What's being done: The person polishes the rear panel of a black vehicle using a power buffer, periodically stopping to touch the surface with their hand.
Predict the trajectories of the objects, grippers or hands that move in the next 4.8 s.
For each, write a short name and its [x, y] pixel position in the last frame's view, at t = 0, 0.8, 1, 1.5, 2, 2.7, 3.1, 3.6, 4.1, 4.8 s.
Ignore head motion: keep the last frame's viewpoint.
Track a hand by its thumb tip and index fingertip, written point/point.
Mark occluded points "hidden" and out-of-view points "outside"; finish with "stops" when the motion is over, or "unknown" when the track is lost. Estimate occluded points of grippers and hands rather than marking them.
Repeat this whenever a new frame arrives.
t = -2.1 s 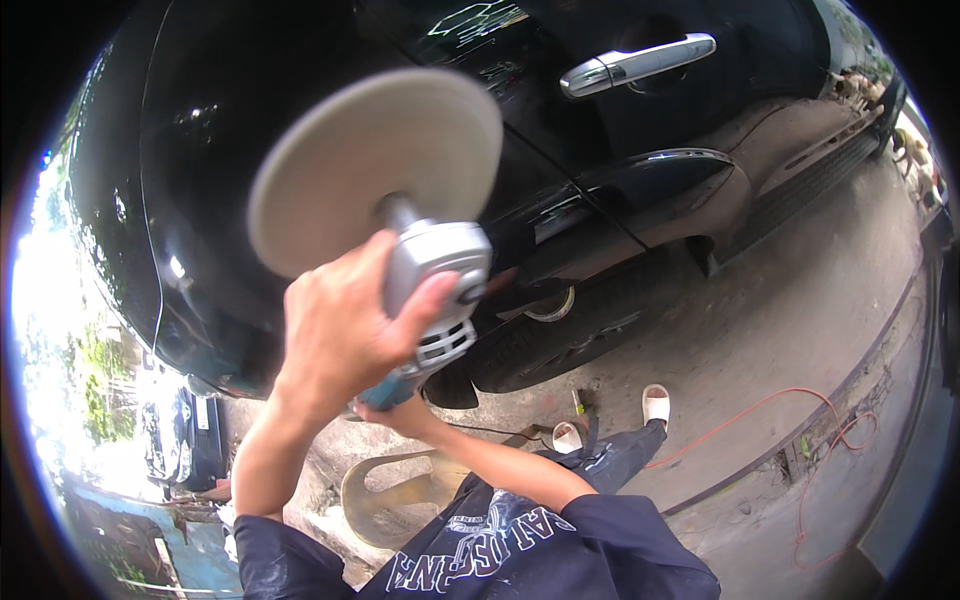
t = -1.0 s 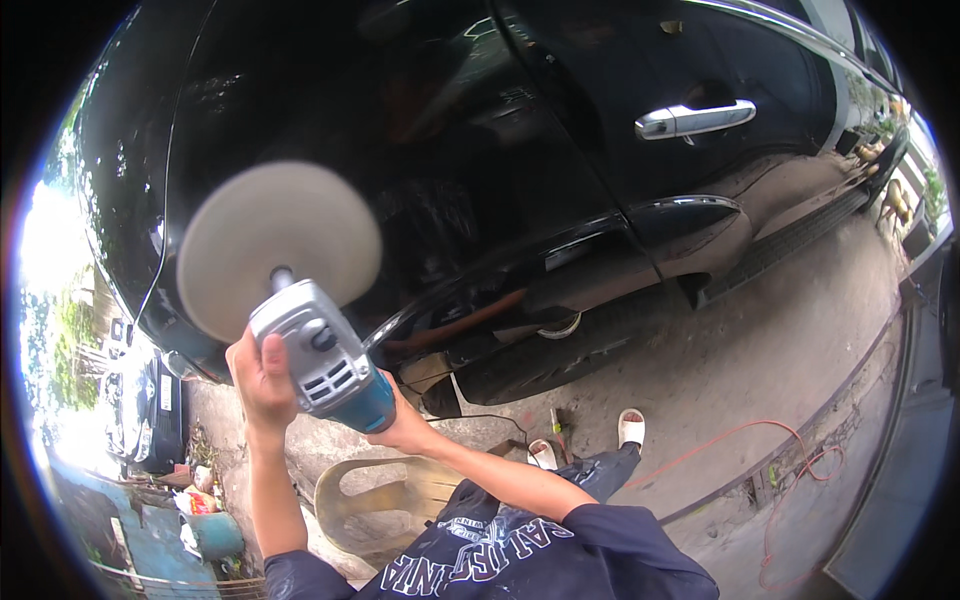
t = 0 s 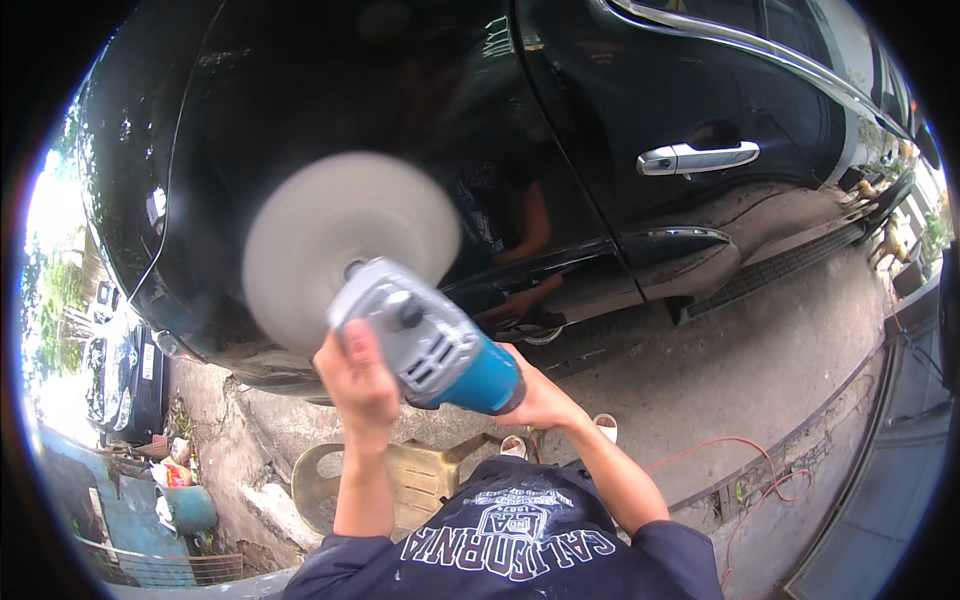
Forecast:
teal and silver power buffer: [405, 327] [561, 311] [513, 196] [364, 376] [277, 249] [339, 147] [353, 200] [285, 373] [236, 391] [350, 248]
left hand: [348, 318]/[375, 293] [508, 318]/[532, 324] [408, 190]/[463, 210] [309, 396]/[329, 356] [178, 225]/[178, 196] [250, 42]/[309, 46] [241, 109]/[310, 112] [206, 367]/[236, 353] [156, 408]/[196, 373] [179, 149]/[317, 157]
right hand: [496, 417]/[486, 345] [675, 385]/[661, 312] [652, 337]/[639, 240] [490, 433]/[463, 335] [422, 401]/[440, 274] [482, 367]/[508, 231] [472, 380]/[497, 266] [403, 436]/[393, 361] [357, 446]/[333, 375] [434, 408]/[458, 313]

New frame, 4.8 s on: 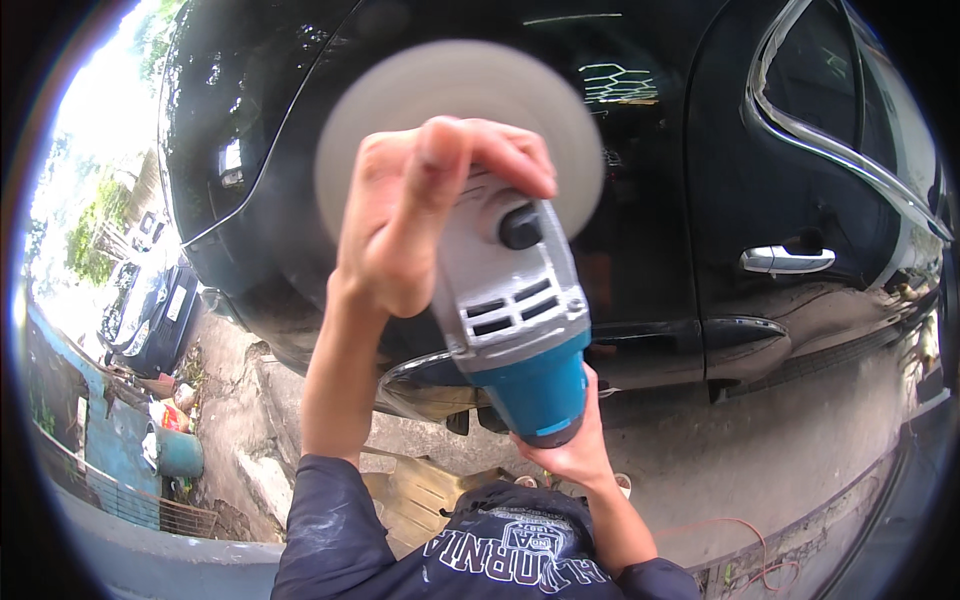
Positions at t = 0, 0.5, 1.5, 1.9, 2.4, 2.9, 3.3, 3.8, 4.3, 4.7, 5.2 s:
teal and silver power buffer: [507, 277] [328, 353] [472, 297] [301, 321] [567, 216] [473, 257] [324, 355] [564, 291] [606, 376] [649, 311] [582, 223]
left hand: [436, 120]/[539, 191] [205, 327]/[286, 308] [379, 218]/[420, 243] [208, 287]/[242, 289] [511, 41]/[563, 99] [392, 134]/[450, 167] [219, 332]/[266, 326] [385, 184]/[536, 211] [535, 356]/[593, 334] [587, 250]/[660, 250] [393, 71]/[552, 112]
right hand: [514, 440]/[560, 356] [432, 448]/[436, 370] [483, 440]/[531, 380] [411, 435]/[424, 351] [554, 423]/[603, 360] [497, 426]/[554, 349] [435, 442]/[437, 366] [644, 442]/[674, 343] [679, 456]/[683, 379] [702, 430]/[715, 338] [661, 418]/[692, 305]

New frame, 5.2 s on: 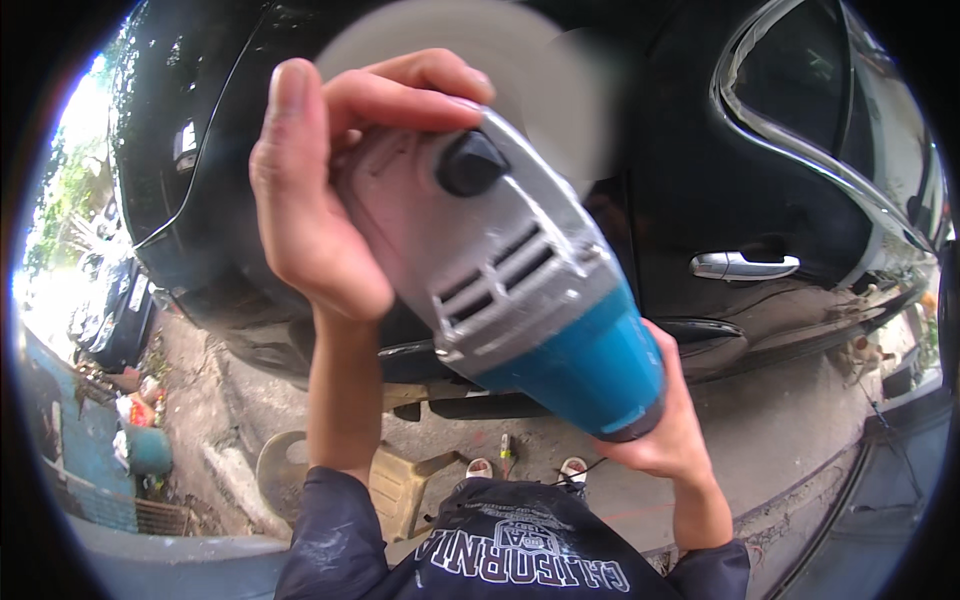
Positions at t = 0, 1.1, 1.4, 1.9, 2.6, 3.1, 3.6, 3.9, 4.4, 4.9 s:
teal and silver power buffer: [487, 240] [517, 230] [388, 252] [219, 352] [531, 341] [308, 367] [290, 366] [356, 323] [311, 352] [422, 392]
left hand: [255, 96]/[442, 117] outside/[528, 85] [188, 94]/[312, 165] [121, 332]/[169, 328] [584, 251]/[561, 298] [181, 355]/[239, 351] [124, 348]/[228, 328] [131, 266]/[288, 273] [129, 332]/[258, 309] [246, 362]/[370, 352]
right hand: [590, 435]/[629, 318] [502, 431]/[525, 395] [433, 439]/[452, 396] [328, 449]/[329, 374] [477, 454]/[490, 430] [362, 467]/[384, 402] [396, 475]/[408, 389] [426, 471]/[468, 377] [410, 470]/[431, 382] [526, 493]/[556, 410]

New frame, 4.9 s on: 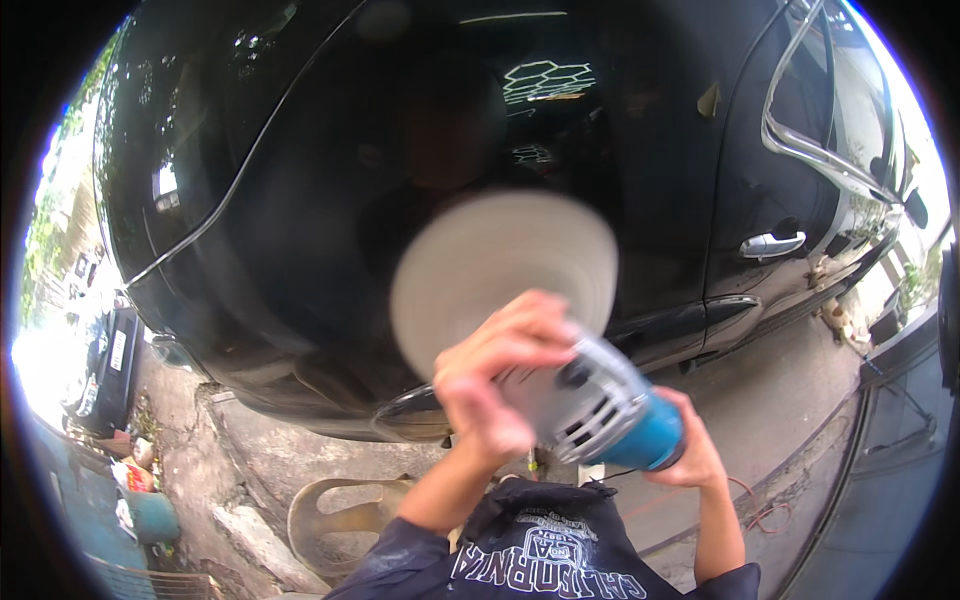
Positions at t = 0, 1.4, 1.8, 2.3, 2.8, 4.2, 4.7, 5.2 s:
teal and silver power buffer: [570, 390] [620, 281] [484, 388] [492, 281] [319, 409] [356, 323] [288, 417] [312, 450]
left hand: [447, 388]/[562, 351] [478, 164]/[648, 222] [303, 433]/[453, 366] [203, 196]/[473, 203] [186, 437]/[260, 404] [128, 257]/[259, 307] [196, 419]/[237, 419] [220, 447]/[264, 449]
right hand: [642, 470]/[655, 388] [655, 446]/[676, 352] [602, 470]/[603, 376] [581, 459]/[606, 348] [466, 484]/[461, 391] [460, 465]/[484, 396] [399, 484]/[397, 413] [403, 494]/[396, 432]

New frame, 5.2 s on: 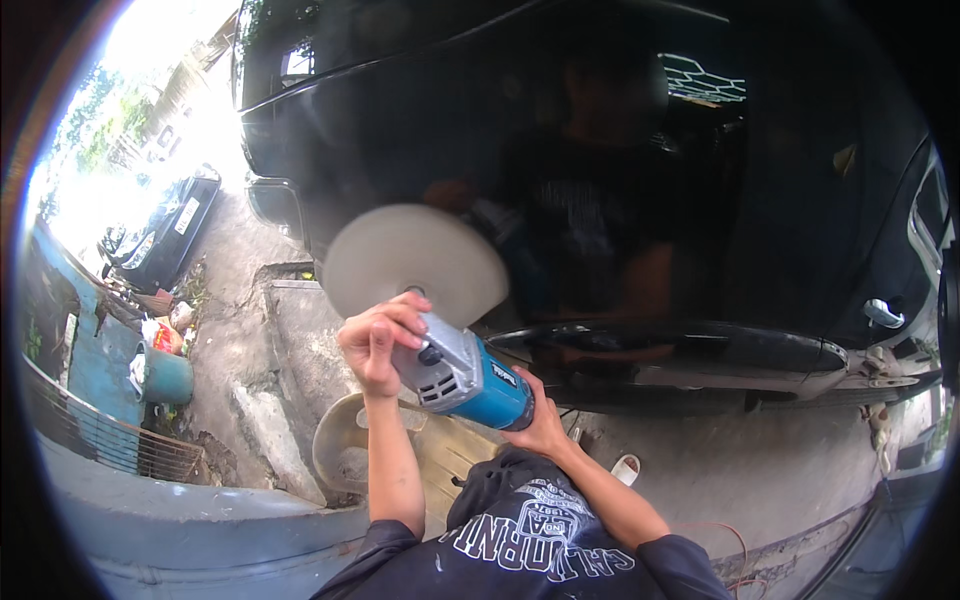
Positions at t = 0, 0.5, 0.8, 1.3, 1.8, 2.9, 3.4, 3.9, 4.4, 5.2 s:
teal and silver power buffer: [447, 360] [575, 353] [422, 344] [371, 275] [404, 343] [644, 298] [574, 333] [410, 370] [534, 358] [614, 292]
left hand: [379, 327]/[416, 344] [605, 314]/[602, 342] [301, 318]/[358, 333] [243, 244]/[299, 256] [297, 323]/[344, 332] [618, 179]/[673, 262] [514, 259]/[562, 308] [333, 345]/[366, 364] [505, 333]/[499, 350] [405, 212]/[606, 249]
right hand: [499, 430]/[518, 367] [541, 430]/[572, 387] [525, 430]/[533, 352] [513, 424]/[535, 301] [527, 447]/[532, 341] [628, 442]/[682, 367] [592, 428]/[636, 364] [490, 423]/[490, 370] [501, 439]/[526, 397] [616, 442]/[678, 358]

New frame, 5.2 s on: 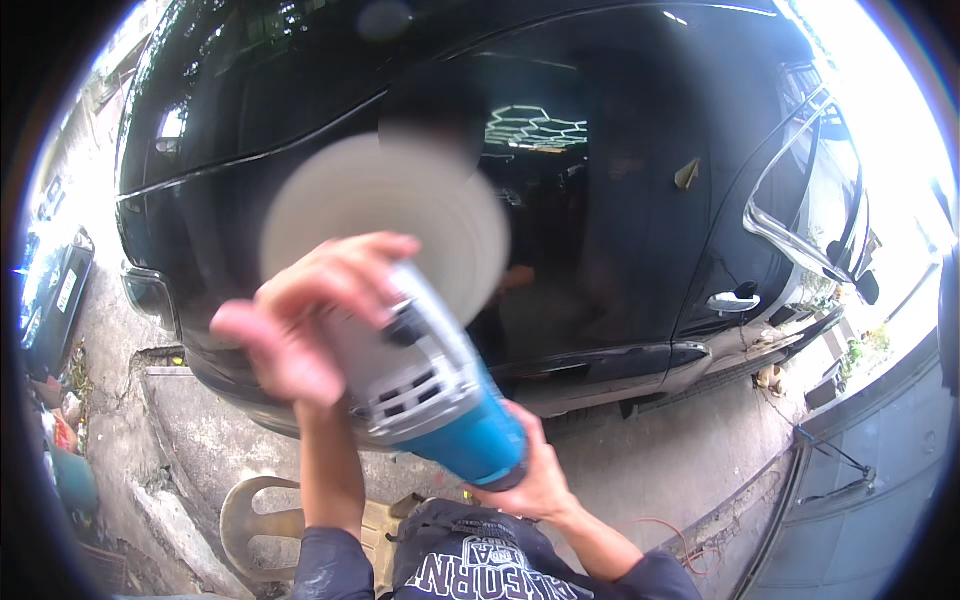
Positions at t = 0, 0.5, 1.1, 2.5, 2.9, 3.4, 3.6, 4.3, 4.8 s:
teal and silver power buffer: [413, 352] [680, 236] [407, 374] [468, 343] [453, 400] [618, 367] [492, 383] [321, 384] [618, 325]
left hand: [203, 319]/[375, 321] [714, 32]/[704, 156] [204, 303]/[314, 333] [360, 179]/[437, 283] [357, 354]/[434, 375] [734, 342]/[681, 352] [623, 358]/[574, 374] [163, 327]/[253, 360] [573, 350]/[570, 303]
right hand: [470, 485]/[510, 397] [608, 425]/[642, 347] [496, 469]/[505, 384] [483, 473]/[509, 392] [490, 482]/[509, 412] [490, 449]/[500, 432] [410, 474]/[421, 446] [402, 484]/[421, 409] [503, 461]/[524, 434]

